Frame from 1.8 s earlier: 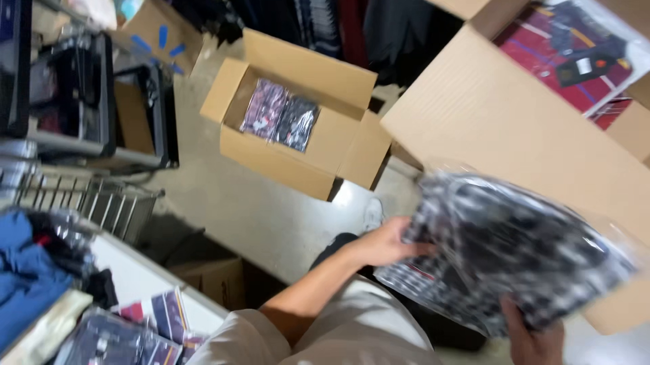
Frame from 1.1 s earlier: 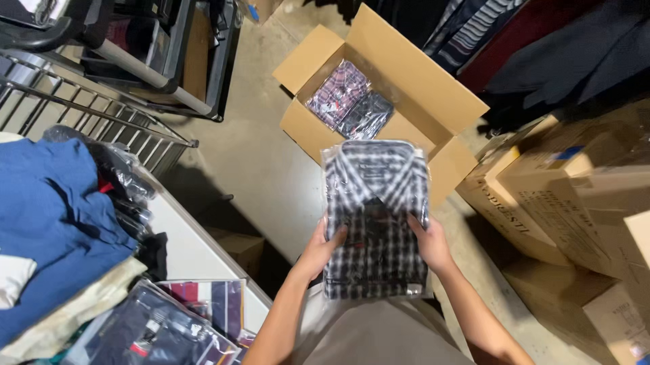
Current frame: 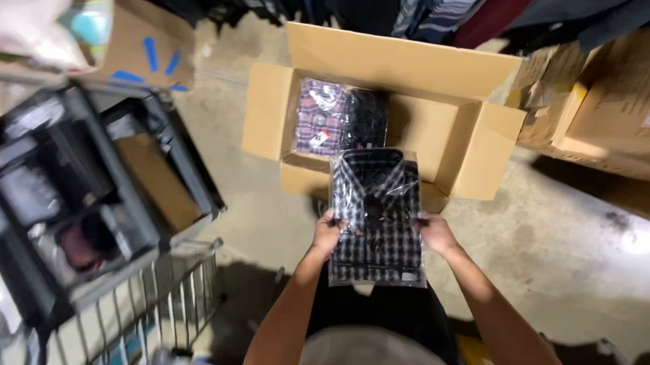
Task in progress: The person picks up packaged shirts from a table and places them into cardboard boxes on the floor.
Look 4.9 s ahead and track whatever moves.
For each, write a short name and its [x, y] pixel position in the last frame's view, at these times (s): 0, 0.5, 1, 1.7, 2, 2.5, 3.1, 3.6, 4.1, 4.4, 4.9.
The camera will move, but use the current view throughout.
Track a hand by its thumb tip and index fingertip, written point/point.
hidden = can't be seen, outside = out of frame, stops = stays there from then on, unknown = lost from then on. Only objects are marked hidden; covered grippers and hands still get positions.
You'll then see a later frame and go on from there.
black and white plaid shirt in plastic: [376, 217] [361, 155] [361, 127] stops
red and navy plaid shirt in plastic: hidden hidden hidden hidden hidden outside outside outside outside outside [405, 310]
left hand: [346, 220]/[344, 213] [337, 153]/[339, 146] [337, 136]/[334, 129] [344, 184]/[350, 183] [362, 187]/[366, 187] [409, 277]/[412, 274] outside outside outside outside [385, 274]/[373, 263]
right hand: [405, 219]/[409, 226] [382, 159]/[384, 161] [371, 143]/[380, 139] [385, 222]/[385, 215] [381, 277]/[379, 274] [366, 361]/[369, 356] outside outside outside outside [425, 334]/[436, 318]

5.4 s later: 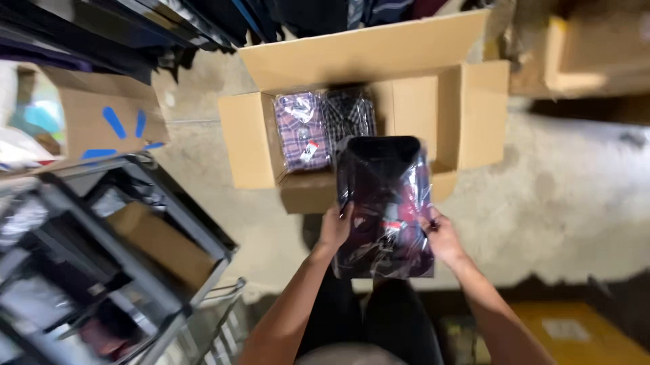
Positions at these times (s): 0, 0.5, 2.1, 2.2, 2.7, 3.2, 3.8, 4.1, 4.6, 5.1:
red and navy plaid shirt in plastic: [384, 206] [355, 125] [363, 133] stops
left hand: [350, 198]/[346, 197] [330, 137]/[331, 136] [414, 227]/[410, 226] [440, 241]/[434, 240] outside outside outside outside outside unknown
right hand: [417, 214]/[416, 206] [381, 139]/[379, 138] [464, 356]/[463, 338] outside/[463, 361] outside outside outside outside outside outside

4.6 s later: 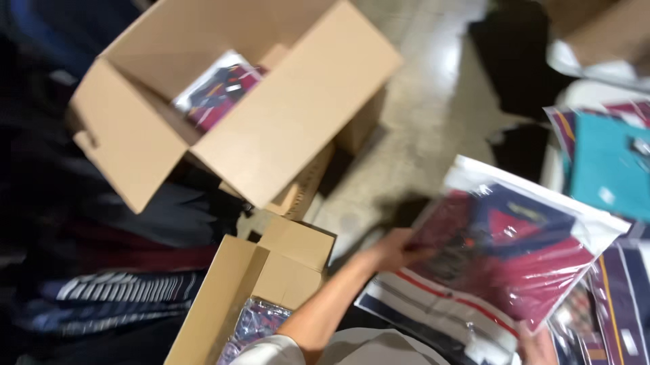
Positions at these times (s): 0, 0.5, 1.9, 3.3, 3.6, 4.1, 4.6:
burgundy polo with white stripes in plastic: [490, 264] [426, 128] [227, 91] hidden hidden hidden hidden
left hand: [432, 253]/[433, 247] [359, 126]/[356, 115] [205, 112]/[192, 111] [543, 64]/[542, 57] [586, 185]/[577, 182] outside/[638, 232] outside
right hand: [522, 322]/[520, 311] [491, 147]/[489, 138] [247, 73]/[246, 74] [537, 157]/[535, 158] [562, 281]/[557, 284] outside outside

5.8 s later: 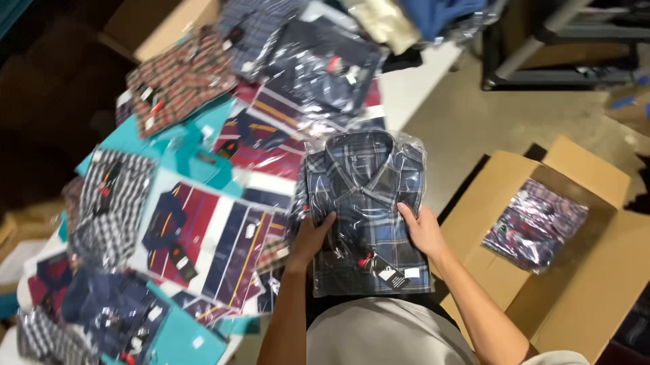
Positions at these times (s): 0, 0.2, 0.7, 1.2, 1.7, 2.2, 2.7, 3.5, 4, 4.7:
blue and black plaid shirt in plastic: [368, 213] [418, 201] [516, 135] [572, 224] [536, 267] [511, 286] [484, 275] [486, 284] stops
left hand: [332, 213]/[314, 213] [383, 196]/[352, 197] [471, 122]/[464, 128] [550, 196]/[543, 192] [531, 248]/[522, 239] [500, 258]/[504, 257] [474, 258]/[485, 254] [548, 263]/[539, 266] [499, 279]/[484, 278] [407, 202]/[398, 203]
right hand: [399, 203]/[402, 221] [444, 196]/[446, 214] [545, 156]/[551, 161] [574, 255]/[584, 269] [507, 292]/[516, 300] [489, 302]/[492, 305] [471, 279]/[469, 295] [456, 246]/[453, 248] [420, 200]/[419, 209] [260, 159]/[254, 164]

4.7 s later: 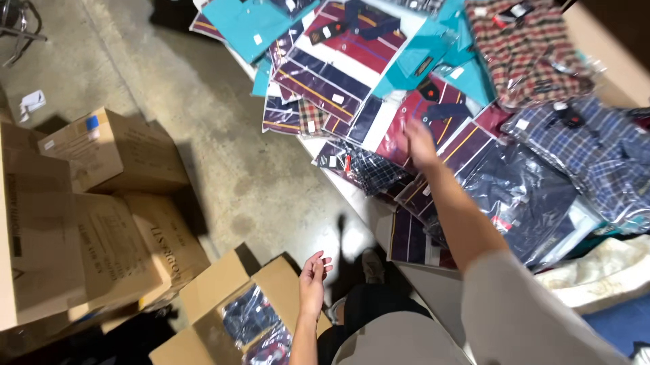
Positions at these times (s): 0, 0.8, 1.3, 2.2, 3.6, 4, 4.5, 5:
turquoise polo in plastic: [437, 59] [520, 23] [467, 153] [190, 207] outside outside outside outside
left hand: [319, 261]/[323, 253] [317, 241]/[327, 251] [367, 195]/[330, 155] [157, 248]/[165, 243] outside outside outside outside
right hand: [407, 126]/[404, 120] [556, 15]/[553, 30] [602, 80]/[629, 103] [240, 166]/[256, 171] outside outside outside outside

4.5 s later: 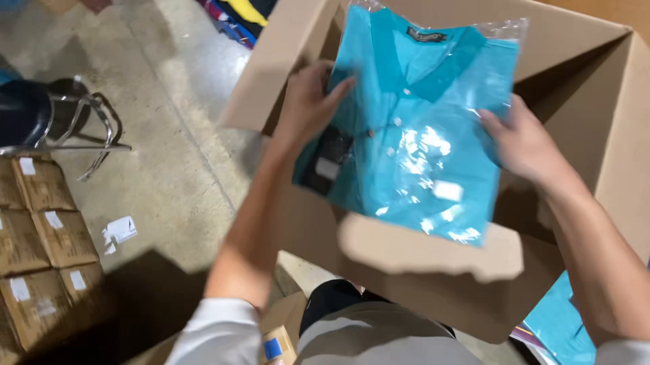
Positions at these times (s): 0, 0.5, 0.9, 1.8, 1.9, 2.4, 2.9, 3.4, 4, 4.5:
turquoise polo in plastic: [411, 122] [380, 126] [374, 138] [388, 136] [388, 136] [388, 136] [388, 136] [388, 136] [388, 136] hidden
left hand: [354, 80]/[343, 79] [339, 114]/[332, 113] [351, 115]/[345, 113] [546, 215]/[559, 220] [579, 311]/[566, 320] outside outside/[609, 354] [607, 348]/[582, 342] [555, 358]/[530, 332] outside
right hand: [475, 109]/[485, 101] [413, 142]/[417, 137] [407, 169]/[412, 173] [611, 293]/[605, 265] [578, 338]/[563, 322] outside/[585, 358] [641, 304]/outside outside outside outside

